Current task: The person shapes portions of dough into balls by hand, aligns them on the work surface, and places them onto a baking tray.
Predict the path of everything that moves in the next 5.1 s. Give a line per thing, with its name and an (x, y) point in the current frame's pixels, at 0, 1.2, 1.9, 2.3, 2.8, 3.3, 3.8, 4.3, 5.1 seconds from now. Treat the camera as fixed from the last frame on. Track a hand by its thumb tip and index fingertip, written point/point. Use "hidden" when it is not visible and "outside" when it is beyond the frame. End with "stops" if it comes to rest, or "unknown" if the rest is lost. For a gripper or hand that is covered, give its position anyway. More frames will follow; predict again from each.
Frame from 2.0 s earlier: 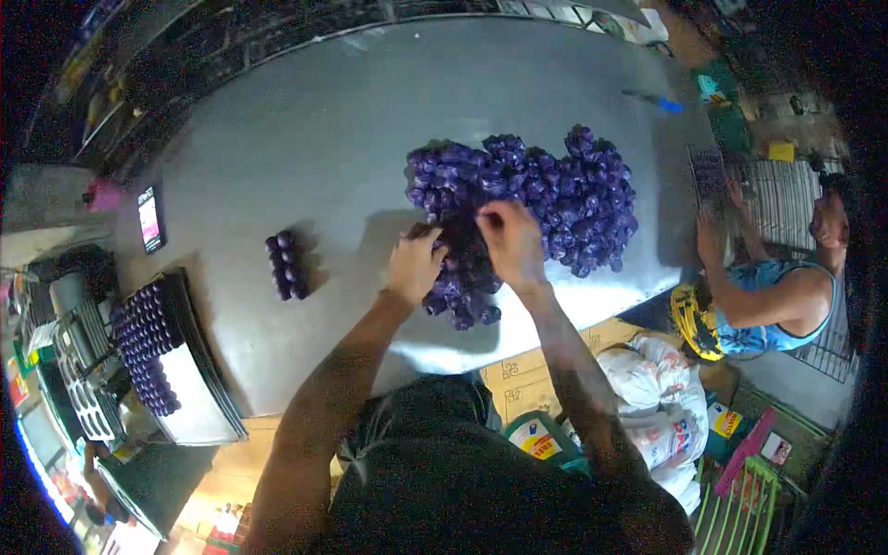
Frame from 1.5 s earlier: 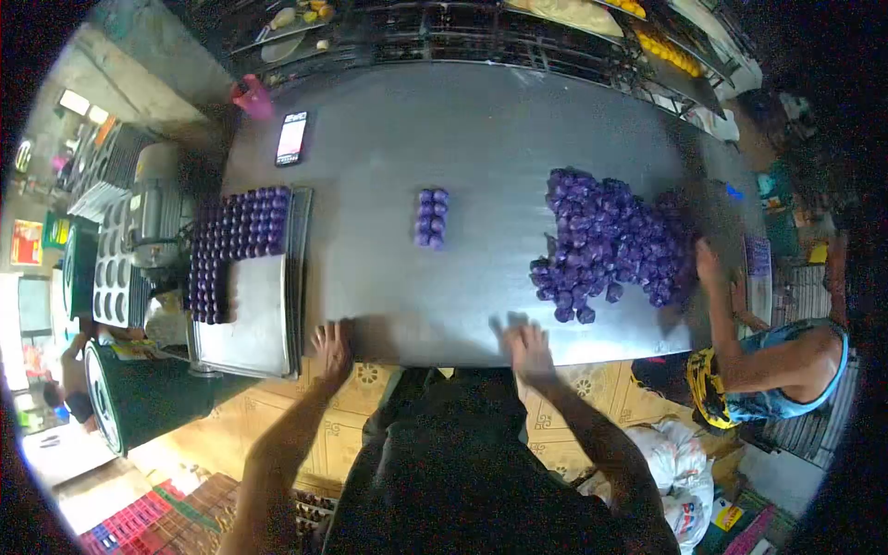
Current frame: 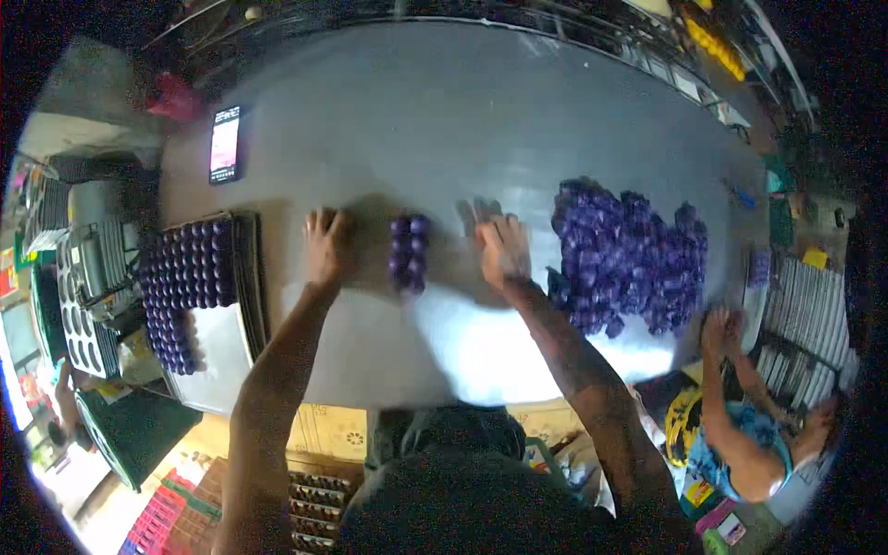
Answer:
purple dough ball: hidden (361, 225) (397, 299) stops
purple dough ball: hidden (459, 220) (415, 302) stops
purple dough ball: hidden hidden hidden hidden (421, 348) hidden hidden hidden (357, 175)
left hand: (349, 234)/(345, 213) (374, 231)/(371, 211) (404, 322)/(397, 305) (559, 257)/(565, 239) (415, 345)/(419, 339) (324, 326)/(318, 307) (333, 266)/(332, 246) (352, 244)/(341, 221) (364, 176)/(362, 153)
right hand: (482, 238)/(478, 234) (443, 234)/(453, 206) (489, 323)/(487, 304) (595, 290)/(597, 274) (532, 371)/(532, 356) (489, 340)/(486, 323) (482, 264)/(474, 246) (464, 243)/(461, 240) (434, 187)/(430, 170)

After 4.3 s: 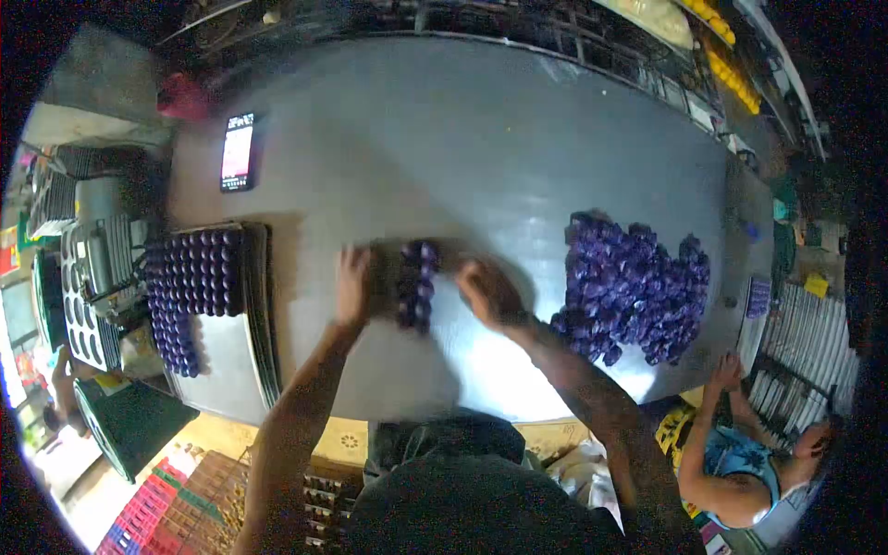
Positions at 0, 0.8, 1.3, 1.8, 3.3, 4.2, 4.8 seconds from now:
double row of purple dough balls: (416, 283) (416, 283) (416, 283) (415, 290) (199, 351) stops
purple dough ball: hidden (371, 197) (375, 351) (397, 343) hidden hidden hidden
purple dough ball: hidden hidden (432, 363) (417, 345) hidden hidden hidden
left hand: (362, 262)/(352, 238) (378, 198)/(377, 175) (381, 357)/(378, 339) (408, 363)/(389, 336) (206, 381)/(175, 373) (399, 355)/(404, 337) (594, 302)/(595, 284)
right hand: (472, 269)/(469, 267) (448, 216)/(445, 200) (429, 366)/(433, 347) (447, 344)/(432, 318) (194, 339)/(179, 334) (484, 485)/(469, 479) (666, 289)/(670, 278)

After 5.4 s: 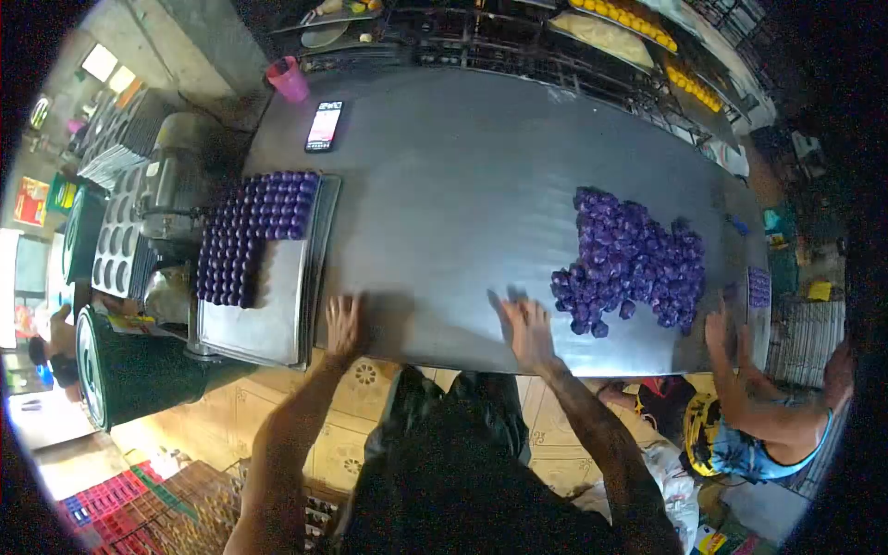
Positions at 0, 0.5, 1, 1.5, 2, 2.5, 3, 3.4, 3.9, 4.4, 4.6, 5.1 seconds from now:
purple dough ball: hidden (379, 247) hidden hidden hidden (450, 224) (464, 193) stops
purple dough ball: hidden hidden hidden hidden hidden (466, 224) (477, 195) stops
purple dough ball: hidden hidden hidden hidden hidden hidden hidden (561, 275) (491, 257) (416, 239) (387, 233) hidden
left hand: (353, 318)/(354, 292) (381, 278)/(378, 259) (394, 243)/(387, 217) (414, 199)/(408, 179) (437, 177)/(436, 160) (445, 230)/(451, 215) (451, 228)/(446, 213) (565, 275)/(574, 260) (383, 327)/(379, 311) (379, 282)/(379, 262) (389, 241)/(388, 228) (402, 238)/(400, 219)
right hand: (514, 319)/(505, 301) (513, 292)/(509, 282) (509, 239)/(503, 234) (490, 188)/(487, 186) (471, 175)/(468, 164) (471, 230)/(465, 213) (546, 243)/(550, 224) (582, 292)/(578, 275) (543, 335)/(543, 324) (518, 309)/(513, 300) (511, 277)/(505, 271) (526, 224)/(522, 219)

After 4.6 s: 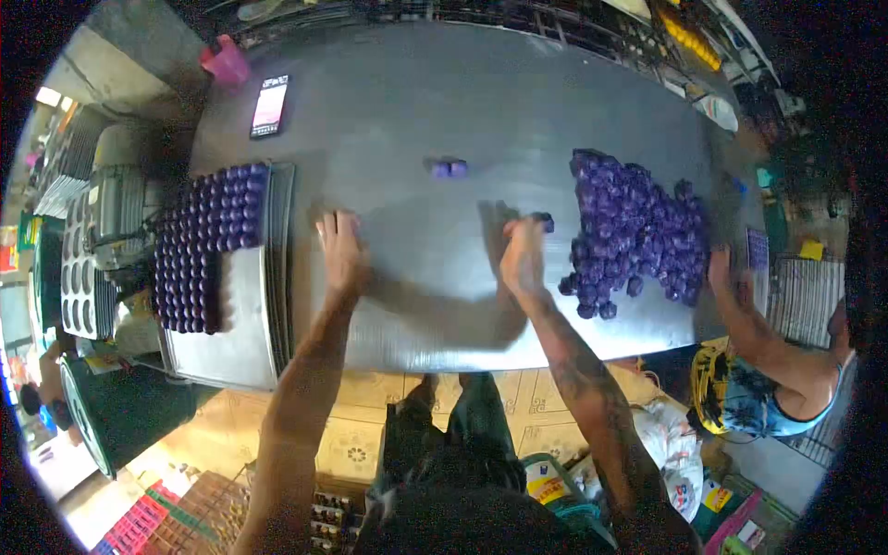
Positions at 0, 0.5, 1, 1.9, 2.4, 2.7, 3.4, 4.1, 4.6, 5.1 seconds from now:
purple dough ball: (355, 223) hidden hidden (427, 196) (435, 169) (437, 171) stops
purple dough ball: hidden hidden hidden (474, 193) (449, 172) (452, 174) (460, 178) stops
purple dough ball: (542, 222) (542, 222) (518, 145) (506, 123) (506, 123) (506, 123) hidden hidden hidden hidden
left hand: (358, 234)/(356, 218) (374, 225)/(369, 203) (371, 160)/(364, 142) (428, 196)/(429, 175) (454, 173)/(448, 145) (497, 142)/(493, 115) (348, 341)/(345, 320) (372, 274)/(366, 247) (372, 183)/(361, 167) (380, 173)/(375, 157)
right hand: (508, 263)/(500, 257) (521, 199)/(515, 193) (510, 143)/(506, 143) (478, 198)/(477, 166) (470, 165)/(466, 144) (571, 163)/(574, 147) (544, 333)/(548, 321) (528, 266)/(523, 258) (512, 163)/(508, 161) (486, 166)/(484, 167)

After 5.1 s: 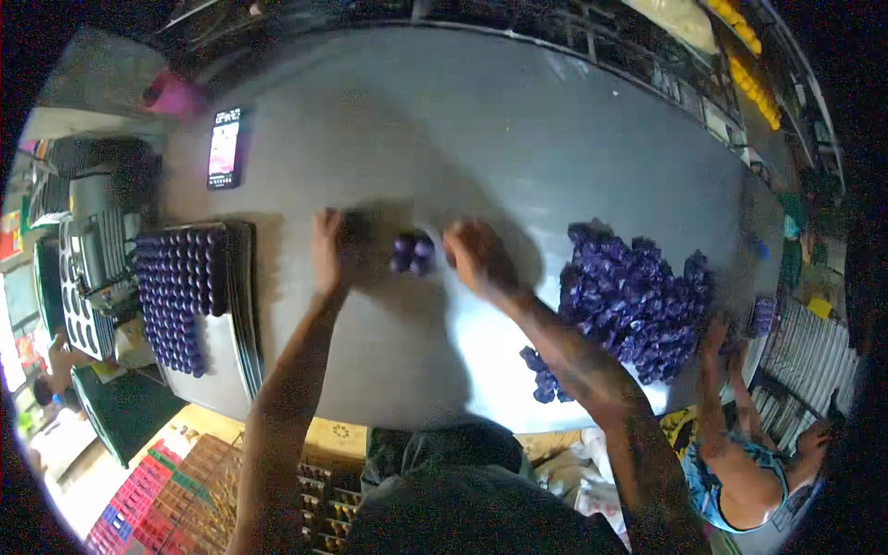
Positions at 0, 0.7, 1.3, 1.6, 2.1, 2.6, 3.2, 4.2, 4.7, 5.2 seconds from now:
purple dough ball: hidden (354, 243) (396, 278) stops
purple dough ball: hidden (461, 245) (416, 283) stops
purple dough ball: hidden hidden hidden (539, 361) hidden hidden hidden (344, 229) (384, 304) (393, 297)
purple dough ball: hidden hidden hidden (570, 374) hidden hidden hidden (488, 244) (406, 307) (413, 301)
left hand: (341, 235)/(337, 213) (356, 250)/(358, 233) (392, 320)/(389, 302) (533, 372)/(539, 362) (319, 370)/(313, 354) (333, 316)/(332, 303) (324, 255)/(323, 228) (346, 221)/(343, 201) (381, 314)/(382, 293) (546, 327)/(555, 318)
right hand: (453, 250)/(452, 250) (455, 254)/(457, 230) (491, 362)/(497, 336) (566, 383)/(575, 369) (483, 392)/(483, 382) (479, 354)/(475, 346) (490, 259)/(487, 261) (483, 226)/(487, 214) (407, 322)/(403, 304) (619, 319)/(627, 311)

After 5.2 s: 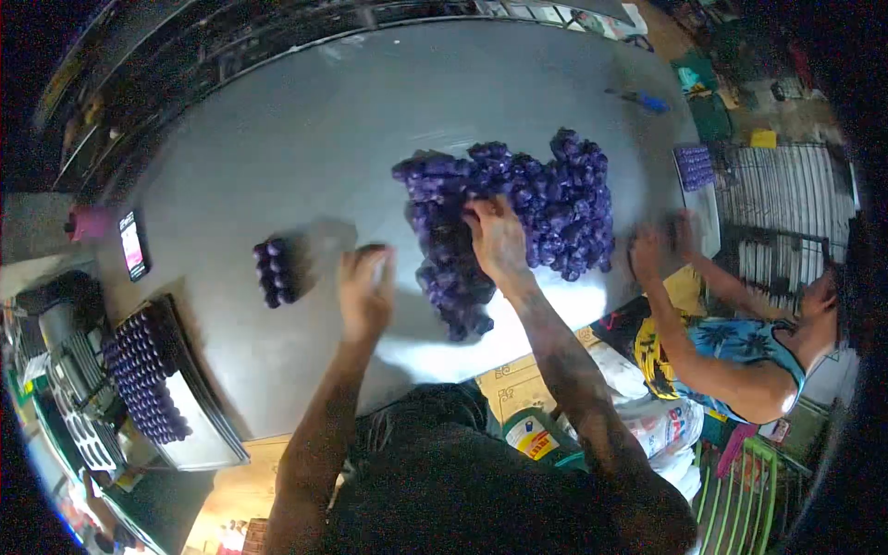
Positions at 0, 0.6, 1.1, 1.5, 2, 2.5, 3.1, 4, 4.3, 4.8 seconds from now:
purple dough ball: hidden hidden hidden hidden hidden hidden (271, 349) (276, 315) stops
purple dough ball: (472, 214) hidden hidden hidden hidden hidden (312, 345) (290, 310) stops
purple dough piece: hidden hidden hidden hidden hidden hidden hidden (443, 246) (315, 361) hidden
purple dough piece: hidden hidden hidden hidden hidden hidden hidden (514, 250) (450, 334) hidden
left hand: (384, 262)/(385, 250) (291, 372)/(288, 366) (270, 371)/(258, 358) (253, 347)/(246, 332) (222, 272)/(212, 256) (226, 245)/(217, 231) (271, 358)/(263, 343) (447, 256)/(442, 242) (304, 363)/(290, 352) (279, 377)/(261, 360)
right hand: (471, 224)/(475, 211) (431, 366)/(427, 360) (383, 330)/(375, 322) (369, 301)/(367, 293) (318, 231)/(313, 230) (280, 220)/(273, 216) (304, 347)/(297, 333) (496, 251)/(500, 241) (447, 344)/(454, 339) (396, 349)/(384, 338)

